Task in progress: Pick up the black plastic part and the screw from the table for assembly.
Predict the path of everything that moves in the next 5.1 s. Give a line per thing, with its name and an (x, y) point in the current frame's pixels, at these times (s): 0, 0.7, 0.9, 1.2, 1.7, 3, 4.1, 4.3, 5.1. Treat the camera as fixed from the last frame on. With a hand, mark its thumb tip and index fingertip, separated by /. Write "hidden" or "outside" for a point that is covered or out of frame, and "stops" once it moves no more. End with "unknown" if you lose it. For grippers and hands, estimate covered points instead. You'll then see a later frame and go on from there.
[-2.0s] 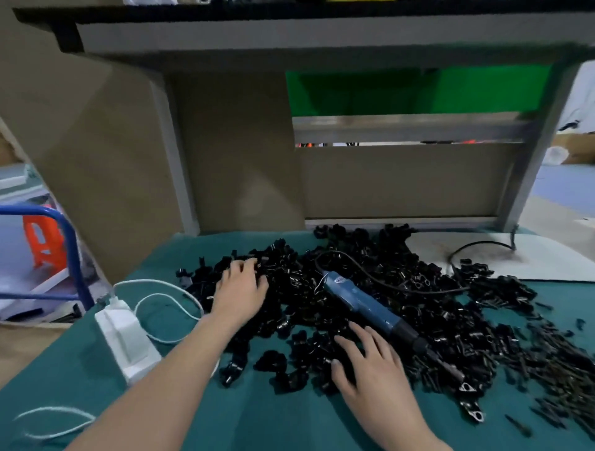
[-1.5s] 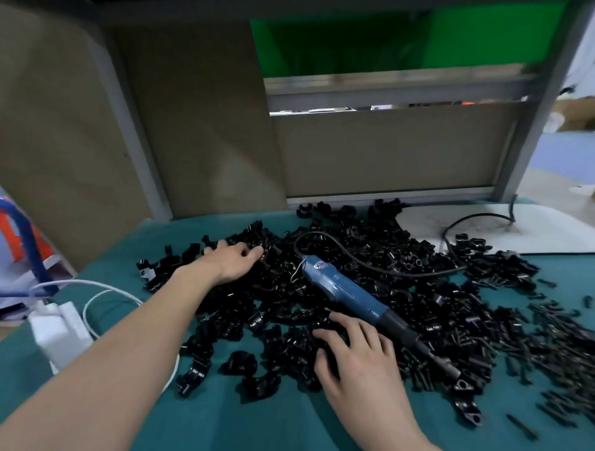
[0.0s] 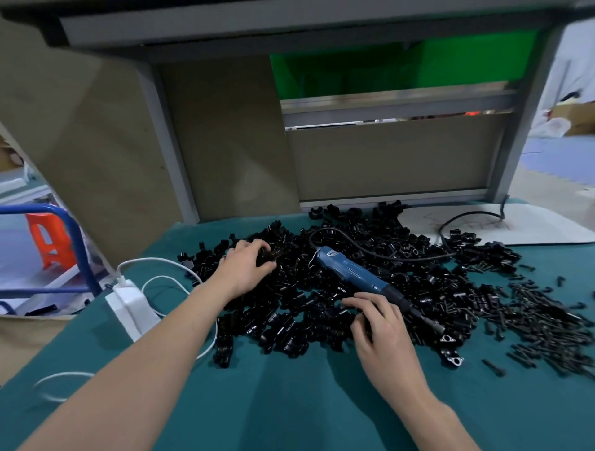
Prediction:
black plastic clamp half: (364, 321) (385, 320) (386, 327) (376, 331) (361, 335) (354, 331) (561, 357) (565, 359) (397, 354)
black plastic clamp half: hidden hidden hidden (287, 338) (307, 322) (342, 338) (547, 352) (552, 353) (384, 358)
dark metal screw: hidden hidden hidden hidden hidden hidden hidden (509, 354) (371, 335)
left hand: (273, 260)/(267, 248) (307, 329)/(297, 299) (308, 335)/(297, 318) (304, 335)/(293, 320) (289, 312)/(307, 323) (339, 336)/(349, 328) (487, 375)/(493, 366) (498, 376)/(511, 357) (357, 343)/(371, 337)
right hand: (357, 320)/(340, 303) (392, 314)/(378, 306) (385, 322)/(379, 308) (371, 330)/(371, 310) (354, 338)/(352, 313) (352, 328)/(347, 308) (568, 341)/(551, 330) (574, 343)/(557, 332) (383, 341)/(381, 318)

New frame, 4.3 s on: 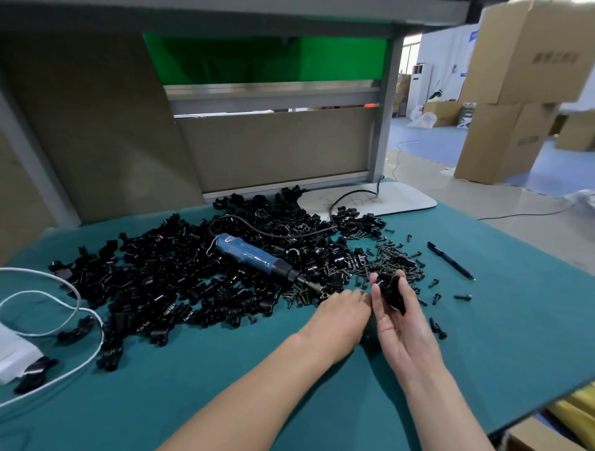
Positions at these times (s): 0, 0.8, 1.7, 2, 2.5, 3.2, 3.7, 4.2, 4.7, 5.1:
black plastic clamp half: (394, 291) (277, 315) (274, 321) (273, 322) (274, 322) (275, 322) (275, 320) (343, 280) (349, 281) (373, 286)
black plastic clamp half: (387, 289) (266, 321) (262, 329) (261, 328) (262, 329) (262, 330) (262, 328) (336, 279) (342, 279) (367, 284)
dark metal screw: (365, 297) (256, 304) (255, 308) (253, 307) (255, 308) (256, 308) (254, 308) hidden hidden hidden
left hand: (358, 315)/(367, 299) (245, 314)/(256, 305) (251, 312)/(250, 316) (244, 306)/(251, 323) (249, 309)/(250, 325) (248, 309)/(252, 325) (251, 314)/(249, 309) (303, 340)/(307, 320) (275, 329)/(282, 322) (299, 260)/(302, 255)
right hand: (398, 278)/(390, 273) (265, 307)/(263, 288) (259, 318)/(253, 299) (259, 317)/(255, 296) (260, 318)/(253, 298) (260, 319)/(254, 298) (259, 314)/(255, 296) (345, 266)/(344, 261) (350, 266)/(351, 265) (375, 271)/(375, 270)

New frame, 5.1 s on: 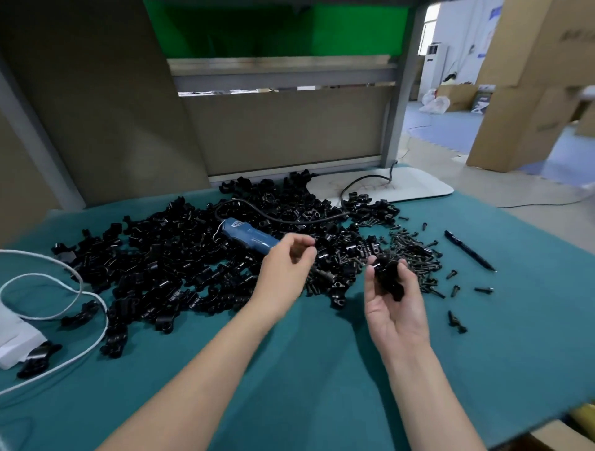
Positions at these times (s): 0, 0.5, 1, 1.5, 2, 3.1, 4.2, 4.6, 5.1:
black plastic clamp half: (390, 277) (380, 274) (373, 274) (349, 274) (318, 286) (308, 298) stops
black plastic clamp half: (384, 274) (373, 271) (366, 271) (341, 273) (308, 288) (299, 301) (299, 306) stops
dark metal screw: hidden hidden (306, 281) (275, 280) (272, 295) (289, 312) stops
left hand: (311, 248)/(315, 242) (310, 292)/(304, 283) (305, 281)/(308, 273) (277, 282)/(277, 275) (260, 291)/(267, 286) (287, 306)/(290, 308) (292, 313)/(290, 308) stops
right hand: (394, 261)/(393, 259) (380, 259)/(384, 259) (374, 259)/(377, 259) (348, 261)/(350, 256) (315, 275)/(312, 266) (300, 285)/(296, 274) stops

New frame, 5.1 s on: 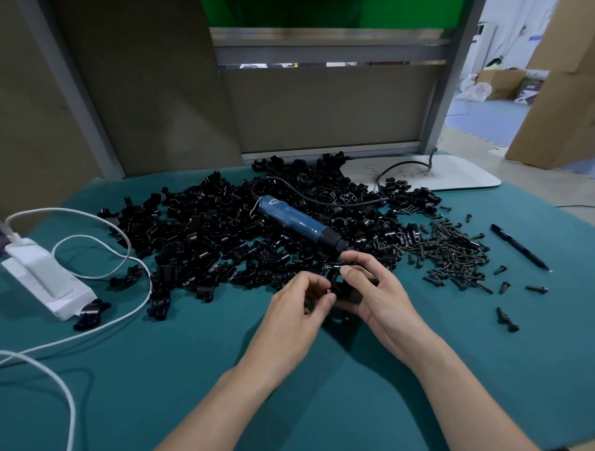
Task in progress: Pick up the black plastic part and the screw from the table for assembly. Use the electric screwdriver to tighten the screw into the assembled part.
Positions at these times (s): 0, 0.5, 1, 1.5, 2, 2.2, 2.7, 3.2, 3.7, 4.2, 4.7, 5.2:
blue electric screwdriver: (309, 228) (309, 228) (308, 225) (308, 224) (284, 213) (280, 214) (283, 217) (287, 220) (288, 221) (290, 220) (277, 235) (268, 231)
black plastic clamp half: (349, 283) (348, 283) (384, 262) (390, 261) (387, 259) (383, 257) (378, 261) (380, 261) (380, 261) (380, 261) (380, 256) (372, 255)
black plastic clamp half: (340, 287) (341, 288) (376, 265) (383, 263) (379, 261) (375, 260) (371, 263) (372, 264) (373, 263) (374, 264) (371, 260) (364, 259)
left hand: (333, 292)/(331, 290) (331, 296)/(334, 294) (303, 207)/(293, 229) (315, 210)/(281, 212) (284, 185)/(283, 191) (279, 183)/(279, 191) (283, 187)/(280, 193) (286, 190)/(282, 200) (289, 194)/(284, 203) (292, 194)/(286, 200) (281, 211)/(277, 219) (270, 206)/(269, 214)
right hand: (339, 268)/(335, 258) (338, 267)/(332, 259) (388, 247)/(377, 243) (395, 246)/(386, 244) (391, 246)/(383, 243) (385, 246)/(380, 242) (377, 247)/(374, 243) (379, 248)/(376, 245) (379, 249)/(376, 246) (380, 250)/(377, 244) (366, 248)/(367, 232) (359, 249)/(361, 236)

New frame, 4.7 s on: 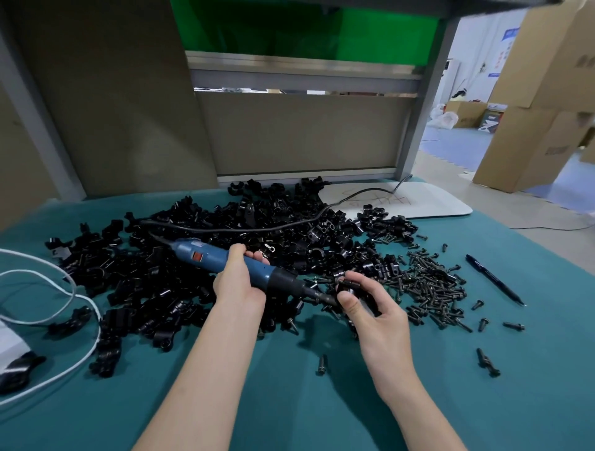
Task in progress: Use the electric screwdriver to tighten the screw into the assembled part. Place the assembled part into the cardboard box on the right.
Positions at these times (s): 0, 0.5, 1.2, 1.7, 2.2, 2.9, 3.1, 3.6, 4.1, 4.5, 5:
blue electric screwdriver: (249, 271) (239, 266) (219, 262) (228, 263) (233, 265) (236, 266) (237, 265) (237, 267) (221, 274) (213, 275) (213, 275)
black plastic clamp half: (357, 299) (349, 298) (358, 298) (346, 303) (346, 304) (345, 305) (345, 305) (345, 308) (355, 306) (363, 318) outside
black plastic clamp half: (348, 303) (340, 303) (347, 302) (336, 308) (336, 309) (335, 310) (335, 310) (337, 311) (346, 309) (354, 321) outside
left hand: (253, 244)/(249, 252) (241, 238)/(240, 248) (222, 236)/(221, 245) (228, 237)/(226, 245) (234, 238)/(232, 246) (236, 240)/(234, 247) (237, 240)/(236, 247) (238, 241)/(237, 248) (210, 241)/(207, 245) (343, 294)/(344, 294) outside
right hand: (342, 290)/(344, 272) (335, 292)/(337, 277) (341, 292)/(342, 276) (324, 300)/(326, 287) (330, 300)/(327, 286) (330, 301)/(328, 283) (329, 300)/(328, 283) (319, 312)/(324, 291) (354, 289)/(346, 283) (385, 289)/(352, 295) outside

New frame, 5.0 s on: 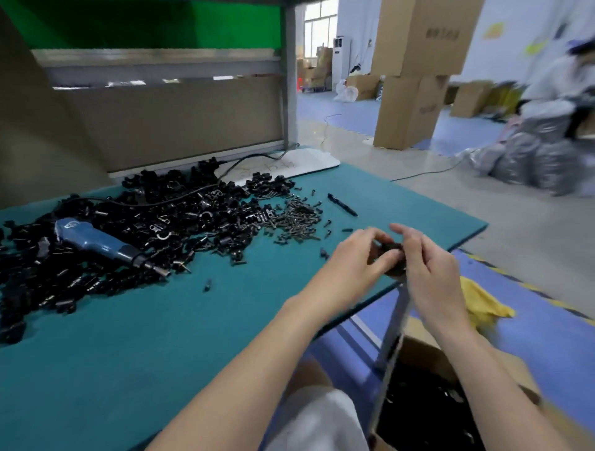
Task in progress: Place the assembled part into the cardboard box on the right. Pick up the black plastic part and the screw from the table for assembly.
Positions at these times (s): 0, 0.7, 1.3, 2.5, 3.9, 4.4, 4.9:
black plastic clamp half: hidden hidden hidden (65, 268) (59, 253) (63, 264) (39, 264)
black plastic clamp half: hidden hidden hidden (219, 235) (201, 213) (174, 213) (168, 215)
left hand: (397, 249)/(390, 241) (225, 264)/(220, 243) (135, 271)/(116, 268) (67, 253)/(81, 278) (71, 255)/(51, 226) (63, 260)/(67, 248) (38, 263)/(23, 252)
right hand: (414, 228)/(388, 228) (267, 253)/(269, 234) (189, 245)/(193, 237) (216, 235)/(219, 225) (203, 191)/(189, 204) (164, 215)/(169, 204) (160, 216)/(170, 207)

